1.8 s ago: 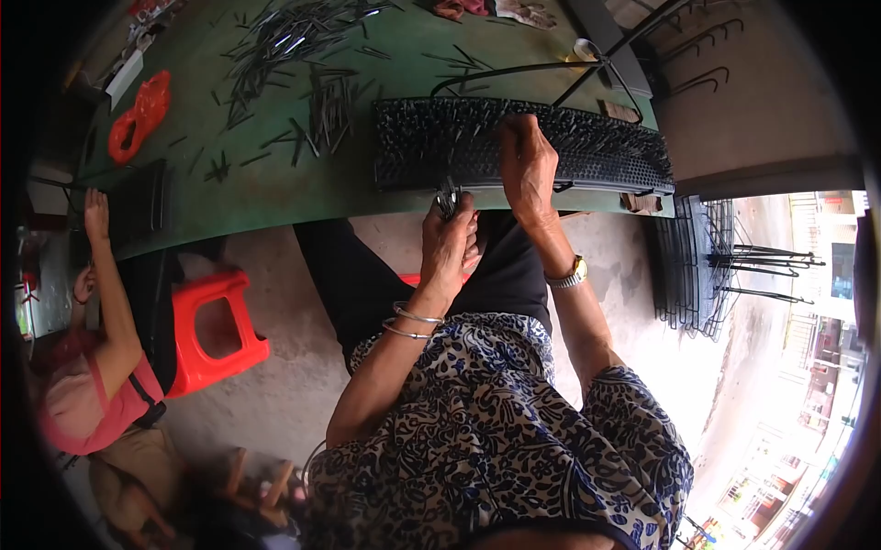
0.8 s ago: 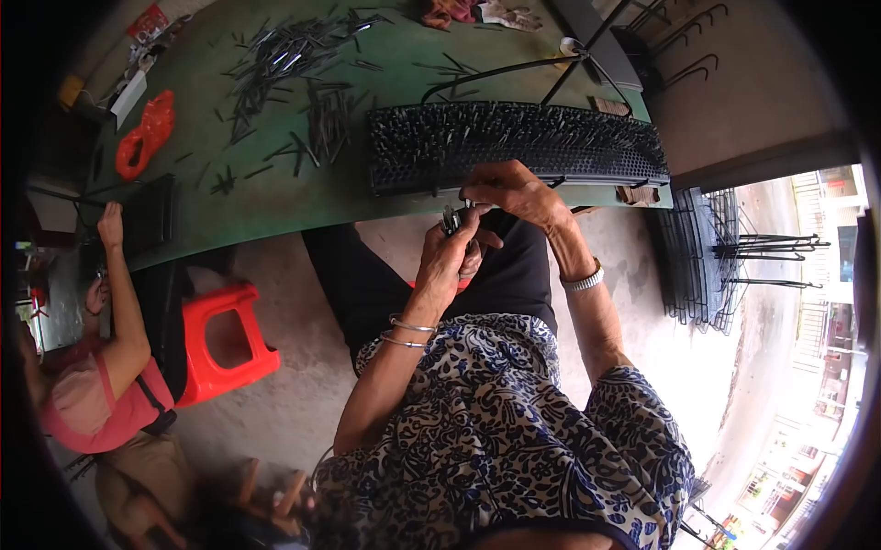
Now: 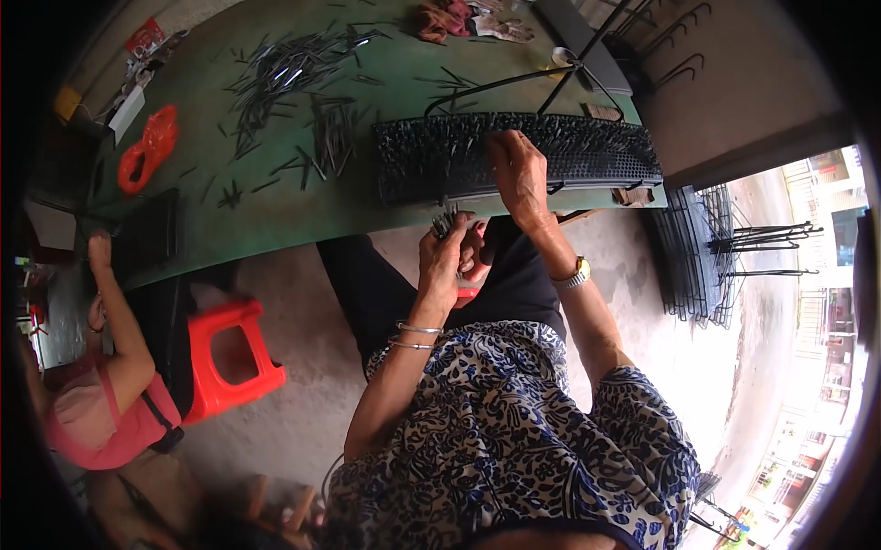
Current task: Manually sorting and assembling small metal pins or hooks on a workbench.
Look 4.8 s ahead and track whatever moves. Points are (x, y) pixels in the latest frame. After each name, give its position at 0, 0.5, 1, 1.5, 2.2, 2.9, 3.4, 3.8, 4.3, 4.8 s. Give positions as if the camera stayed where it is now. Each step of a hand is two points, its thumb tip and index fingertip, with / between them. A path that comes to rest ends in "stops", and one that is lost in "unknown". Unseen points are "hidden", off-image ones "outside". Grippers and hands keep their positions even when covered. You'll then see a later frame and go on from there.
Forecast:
left hand: (461, 212)/(473, 221) (464, 214)/(476, 218) (470, 211)/(483, 219) (467, 202)/(478, 213) (470, 209)/(483, 219) (473, 210)/(489, 218) stops
right hand: (495, 144)/(493, 142) (474, 155)/(470, 139) (477, 203)/(473, 199) (483, 182)/(483, 184) (477, 154)/(477, 149) (476, 155)/(473, 147) (475, 158)/(476, 150) (488, 171)/(488, 170) (470, 159)/(468, 152) (483, 198)/(483, 197)

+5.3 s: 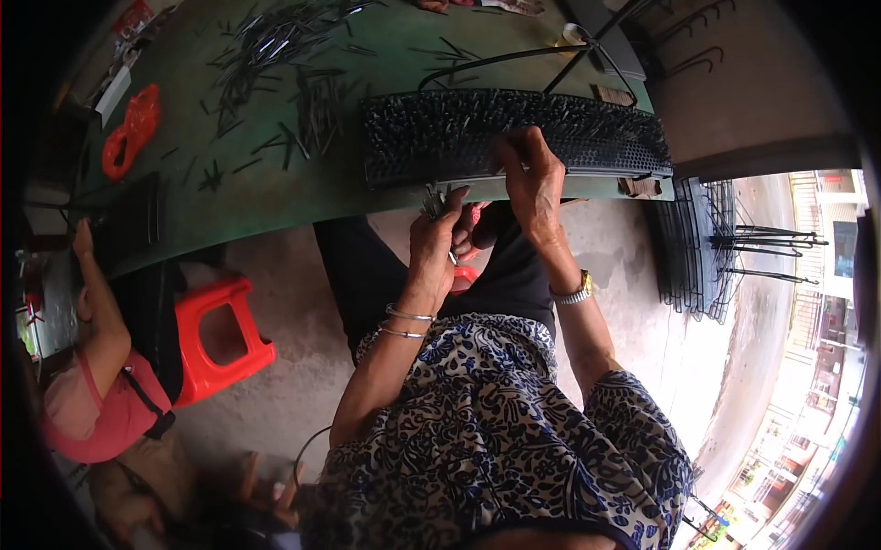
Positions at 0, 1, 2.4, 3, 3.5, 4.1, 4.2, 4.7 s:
right hand: (500, 145)/(502, 144) (474, 147)/(471, 138) (466, 185)/(467, 176) (496, 142)/(498, 138) (480, 144)/(481, 136) (481, 167)/(479, 149) (480, 187)/(477, 174) (496, 139)/(493, 133)

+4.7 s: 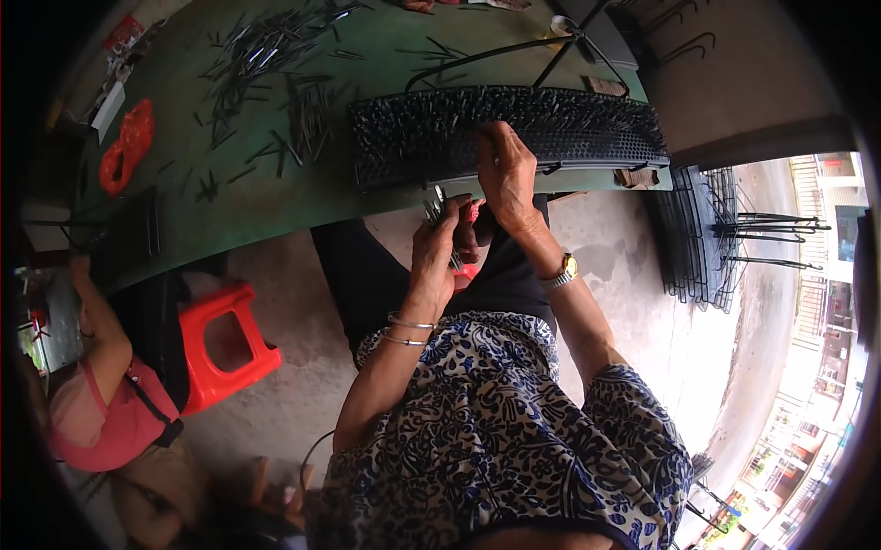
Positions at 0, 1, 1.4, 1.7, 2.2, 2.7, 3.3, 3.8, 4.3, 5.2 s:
bunch of dark metal pins: (436, 208) (444, 204) (450, 209) (429, 219) (380, 229) (380, 228) (373, 232) (382, 228) (379, 225) (327, 177)
left hand: (454, 198)/(471, 202) (466, 195)/(483, 200) (473, 203)/(488, 209) (450, 208)/(472, 218) (392, 214)/(411, 210) (390, 211)/(410, 207) (387, 208)/(406, 209) (393, 213)/(412, 205) (399, 213)/(414, 210) (330, 163)/(338, 162)
right hand: (483, 136)/(480, 130) (469, 126)/(469, 117) (475, 187)/(471, 182) (456, 198)/(453, 195) (393, 143)/(388, 135) (381, 154)/(370, 146) (401, 175)/(401, 168) (387, 147)/(385, 139) (397, 195)/(393, 184) (398, 159)/(398, 151)

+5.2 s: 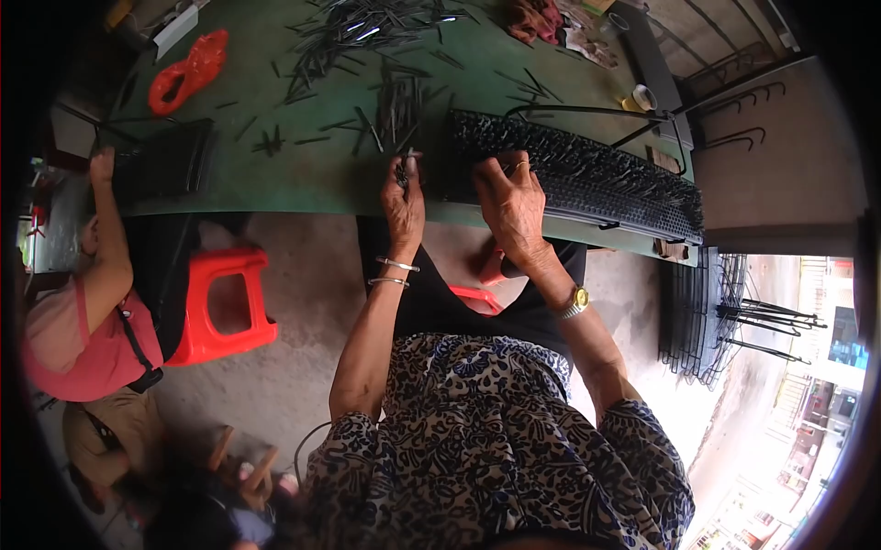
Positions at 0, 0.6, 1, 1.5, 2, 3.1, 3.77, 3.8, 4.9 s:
bunch of dark metal pins: (403, 169) (465, 235) (457, 242) (458, 239) (461, 245) (462, 247) (460, 244) (460, 243) (467, 247)
left hand: (413, 157)/(418, 158) (485, 227)/(500, 238) (473, 232)/(488, 234) (475, 230)/(488, 232) (483, 233)/(496, 243) (474, 235)/(490, 239) (474, 236)/(488, 241) (474, 235)/(488, 240) (482, 239)/(499, 240)
right hand: (484, 176)/(487, 169) (506, 212)/(503, 206) (504, 164)/(505, 160) (487, 176)/(489, 163) (493, 228)/(490, 221) (523, 169)/(524, 165) (501, 174)/(500, 165) (497, 175)/(497, 166) (526, 170)/(524, 167)

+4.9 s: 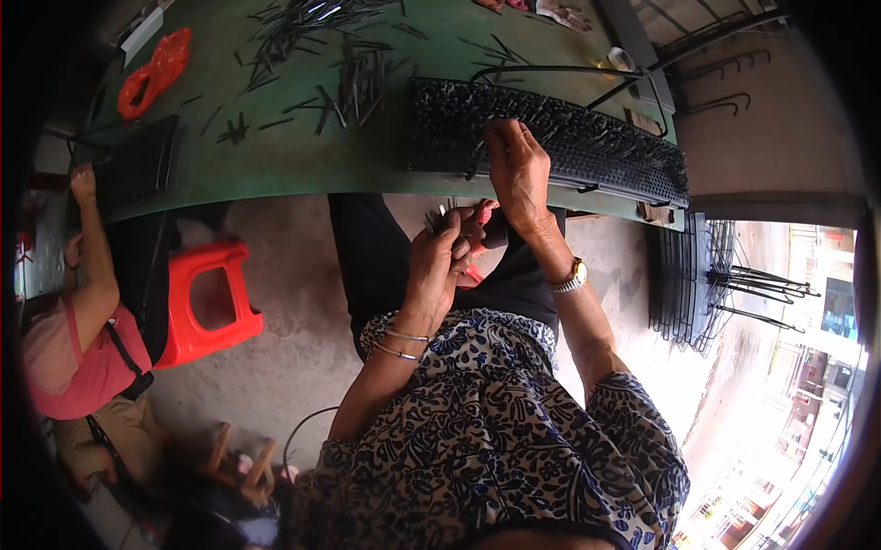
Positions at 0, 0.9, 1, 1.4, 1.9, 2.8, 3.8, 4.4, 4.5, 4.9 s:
bunch of dark metal pins: (439, 217) (476, 216) (471, 209) (482, 214) (488, 211) (483, 212) (479, 211) (484, 213) stops
left hand: (454, 208)/(472, 208) (496, 205)/(511, 216) (493, 197)/(510, 208) (502, 206)/(508, 218) (506, 205)/(512, 220) (503, 207)/(512, 208) (506, 198)/(515, 206) (500, 204)/(515, 211) (500, 203)/(515, 209) (511, 204)/(525, 207)
right hand: (495, 135)/(494, 131) (515, 194)/(513, 193) (544, 166)/(542, 165) (554, 125)/(555, 121) (547, 125)/(546, 122) (546, 131)/(546, 129) (539, 164)/(537, 162) (522, 134)/(520, 124) (519, 134)/(517, 122) (522, 165)/(524, 154)

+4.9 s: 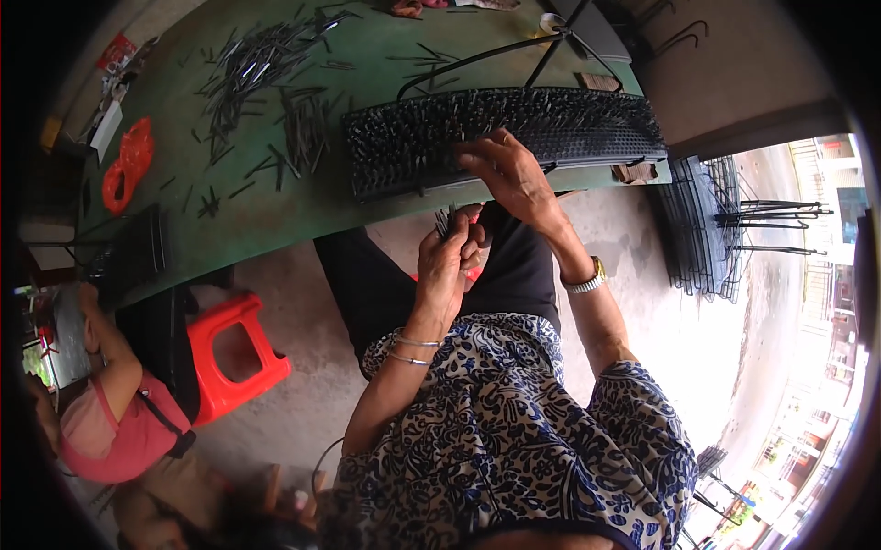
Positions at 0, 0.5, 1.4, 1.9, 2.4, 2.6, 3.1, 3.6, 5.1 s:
bunch of dark metal pins: (446, 223) (451, 214) (458, 217) (456, 215) (456, 213) (458, 211) (454, 212) (456, 214) (465, 211)
right hand: (468, 168)/(469, 156) (486, 175)/(485, 171) (484, 206)/(481, 198) (482, 194)/(480, 193) (481, 194)/(481, 197) (479, 196)/(479, 195) (479, 193)/(479, 191) (484, 131)/(487, 128) (509, 129)/(511, 125)

